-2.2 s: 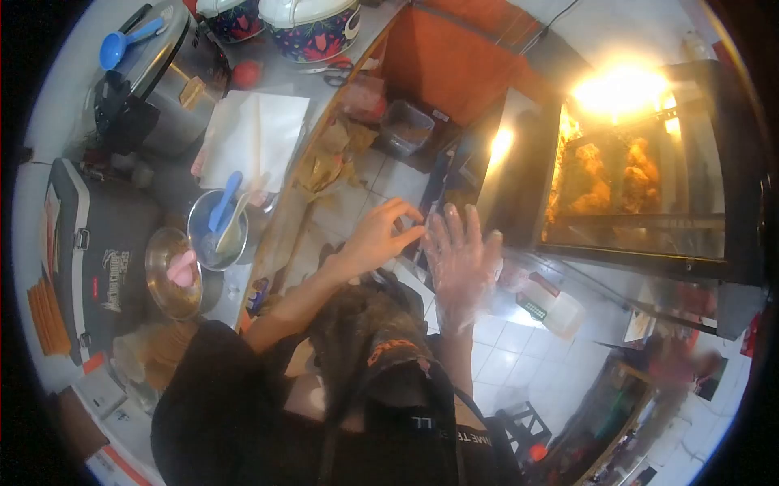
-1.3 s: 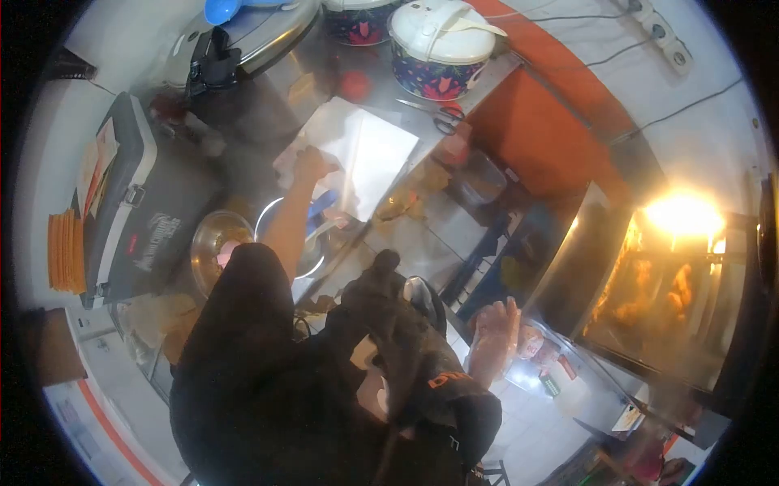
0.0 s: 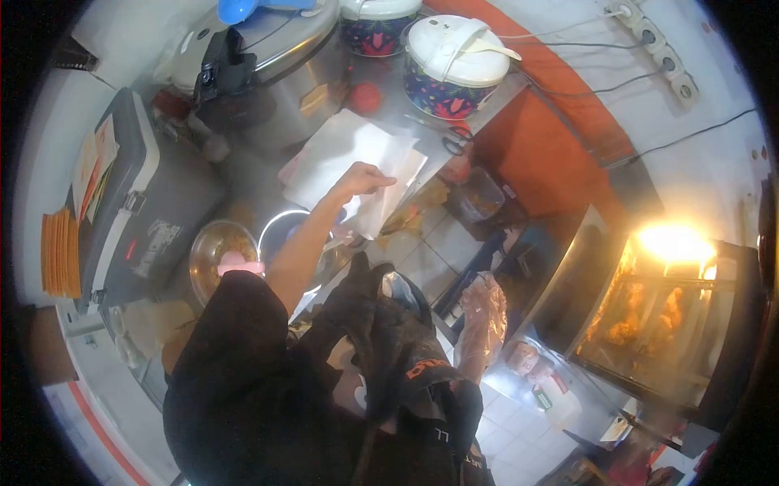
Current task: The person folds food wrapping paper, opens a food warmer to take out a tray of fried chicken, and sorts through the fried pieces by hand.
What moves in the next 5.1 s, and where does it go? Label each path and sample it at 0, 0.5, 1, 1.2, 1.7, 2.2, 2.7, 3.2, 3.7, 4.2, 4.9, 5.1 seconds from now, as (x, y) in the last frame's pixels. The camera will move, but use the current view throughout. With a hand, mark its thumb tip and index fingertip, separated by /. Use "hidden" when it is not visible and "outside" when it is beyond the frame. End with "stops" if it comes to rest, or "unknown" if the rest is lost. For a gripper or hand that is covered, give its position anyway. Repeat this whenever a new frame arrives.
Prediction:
white wrapping paper sheet: (365, 174) (366, 172) (429, 200) (484, 231) (536, 294) (556, 303) (542, 317) (555, 367) (595, 385) (589, 384) (609, 391) (611, 388)
left hand: (394, 181)/(382, 184) (365, 155)/(361, 152) (388, 152)/(418, 159) (446, 178)/(467, 187) (489, 252)/(488, 225) (499, 251)/(509, 223) (471, 279)/(469, 272) (503, 319)/(510, 314) (541, 364)/(549, 363) (559, 343)/(559, 334) (582, 344)/(579, 343) (584, 336)/(582, 334)
right hand: (495, 289)/(489, 279) (488, 288)/(484, 279) (475, 272)/(486, 251) (449, 283)/(505, 259) (536, 307)/(532, 300) (539, 336)/(552, 330) (542, 354)/(561, 350) (530, 403)/(541, 399) (537, 370)/(567, 364) (563, 374)/(563, 365) (571, 381)/(573, 372) (570, 380)/(571, 372)

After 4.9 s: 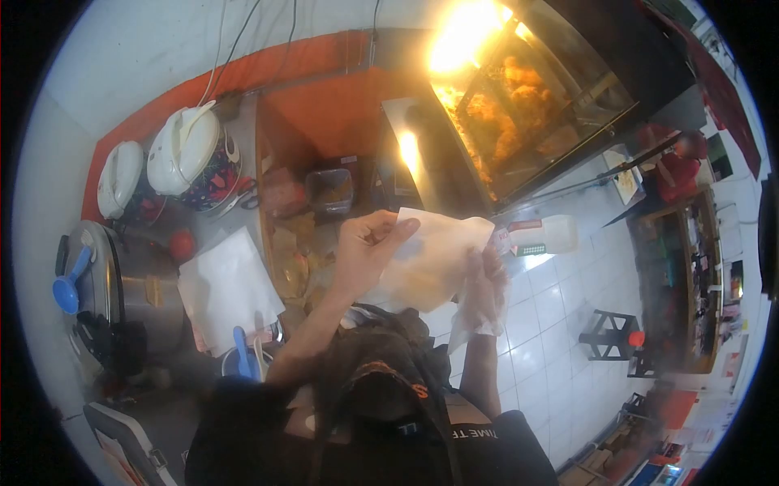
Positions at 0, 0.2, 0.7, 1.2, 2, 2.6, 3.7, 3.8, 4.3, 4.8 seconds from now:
white wrapping paper sheet: (430, 258) (424, 254) (420, 257) (415, 257) (418, 258) (426, 241) (391, 284) (393, 284) (404, 275) (429, 243)
left hand: (415, 226)/(419, 225) (406, 220)/(411, 217) (400, 219)/(406, 220) (395, 217)/(398, 215) (381, 213)/(388, 204) (389, 228)/(391, 208) (400, 233)/(399, 219) (406, 235)/(404, 221) (411, 233)/(411, 217) (388, 242)/(387, 228)
right hand: (472, 248)/(468, 238) (469, 248)/(466, 240) (475, 239)/(475, 240) (479, 242)/(478, 239) (497, 246)/(492, 235) (483, 258)/(523, 196) (445, 238)/(454, 207) (445, 238)/(454, 210) (436, 236)/(443, 219) (496, 217)/(496, 205)

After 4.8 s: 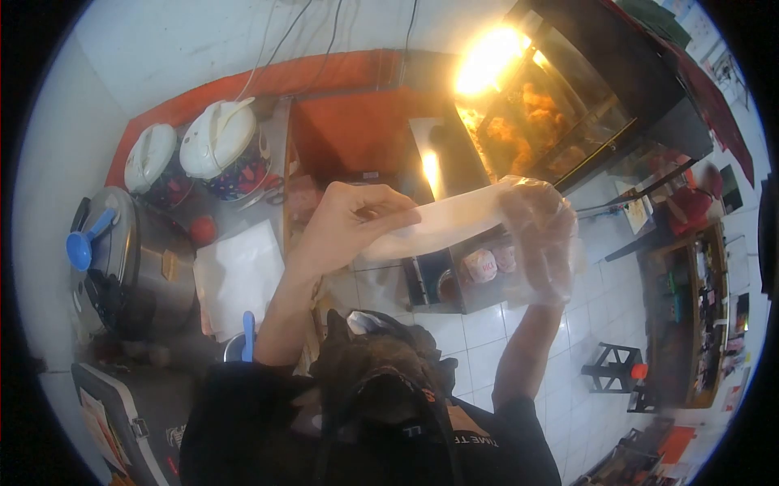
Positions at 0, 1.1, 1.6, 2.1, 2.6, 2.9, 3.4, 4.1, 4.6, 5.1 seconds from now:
white wrapping paper sheet: (448, 222) (445, 245) (444, 254) (469, 259) (537, 325) (558, 338) (589, 282) (580, 254) (579, 251) (577, 248)
left hand: (413, 220)/(413, 210) (410, 215)/(412, 214) (413, 222)/(407, 220) (405, 217)/(417, 232) (508, 287)/(502, 302) (542, 305)/(525, 308) (590, 249)/(579, 245) (564, 233)/(554, 235) stops
right hand: (506, 201)/(506, 193) (527, 200)/(527, 194) (534, 203)/(530, 206) (548, 256)/(548, 255) (582, 341)/(582, 341) (587, 363)/(583, 363) (600, 309)/(597, 310) (602, 266)/(601, 265) (596, 264)/(598, 261) (596, 259)/(599, 254)

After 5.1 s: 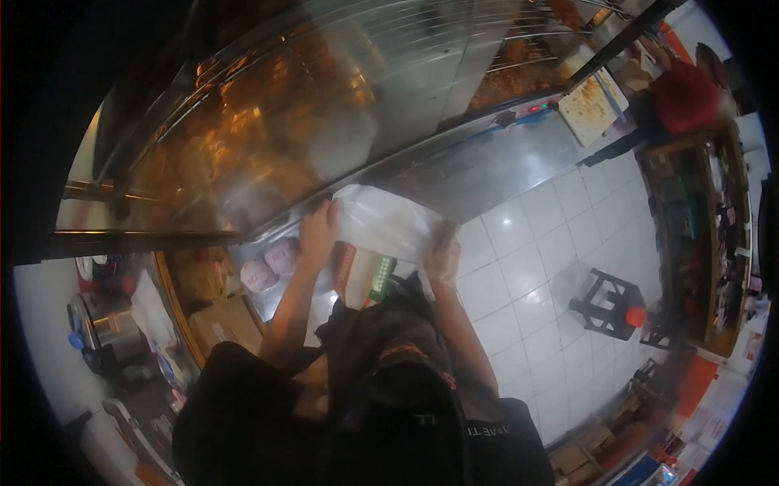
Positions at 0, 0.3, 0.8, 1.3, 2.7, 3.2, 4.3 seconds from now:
white wrapping paper sheet: (385, 224) (381, 221) (388, 221) (391, 220) (387, 206) stops
printed cardboard takeaway box: (364, 272) (364, 272) (364, 272) (364, 272) (374, 272) (381, 270) (385, 267)
left hand: (338, 203)/(333, 209) (333, 207)/(334, 214) (337, 213)/(339, 223) (343, 221)/(339, 223) (358, 241)/(363, 225) (371, 238)/(374, 220) (383, 249)/(377, 243)
right hand: (442, 230)/(447, 220) (428, 223)/(433, 214) (449, 209)/(439, 214) (434, 205)/(437, 207) (376, 234)/(373, 215) (388, 239)/(390, 224) (386, 237)/(384, 217)

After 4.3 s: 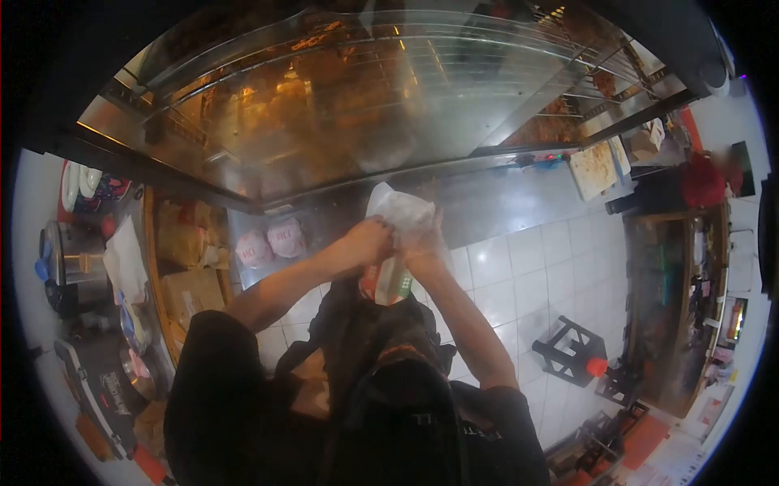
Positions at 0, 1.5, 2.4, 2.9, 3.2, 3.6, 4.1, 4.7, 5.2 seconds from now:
white wrapping paper sheet: (402, 213) (495, 199) stops
printed cardboard takeaway box: (388, 270) (494, 194) stops
left hand: (392, 252)/(387, 246) (515, 235)/(504, 231) (436, 374)/(434, 378) (469, 357)/(449, 365) (488, 353)/(469, 363) (511, 354)/(493, 363) stops
right hand: (398, 242)/(399, 223) (542, 319)/(540, 308) (504, 309)/(500, 296) (514, 287)/(516, 275) (530, 256)/(532, 245) (549, 231)/(542, 219) (515, 347)/(511, 346) (542, 319)/(541, 310) (532, 328)/(530, 319)

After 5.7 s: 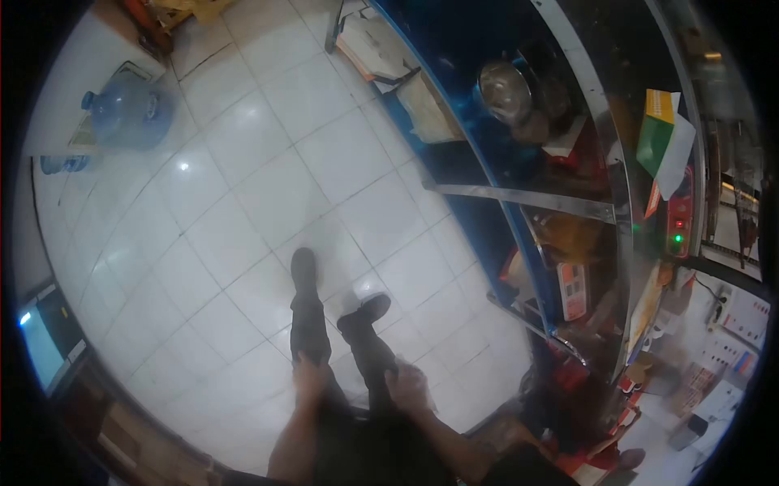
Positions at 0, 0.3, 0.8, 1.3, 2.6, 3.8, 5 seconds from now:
left hand: (323, 360)/(299, 353) (316, 357)/(302, 347) (315, 359)/(304, 349) (322, 360)/(313, 349) (380, 371)/(377, 363) (385, 400)/(380, 384) (435, 320)/(429, 302)
right hand: (390, 373)/(401, 360) (389, 375)/(400, 361) (388, 379)/(399, 369) (397, 393)/(403, 384) (414, 414)/(410, 415) (425, 407)/(422, 402) (456, 378)/(462, 372)

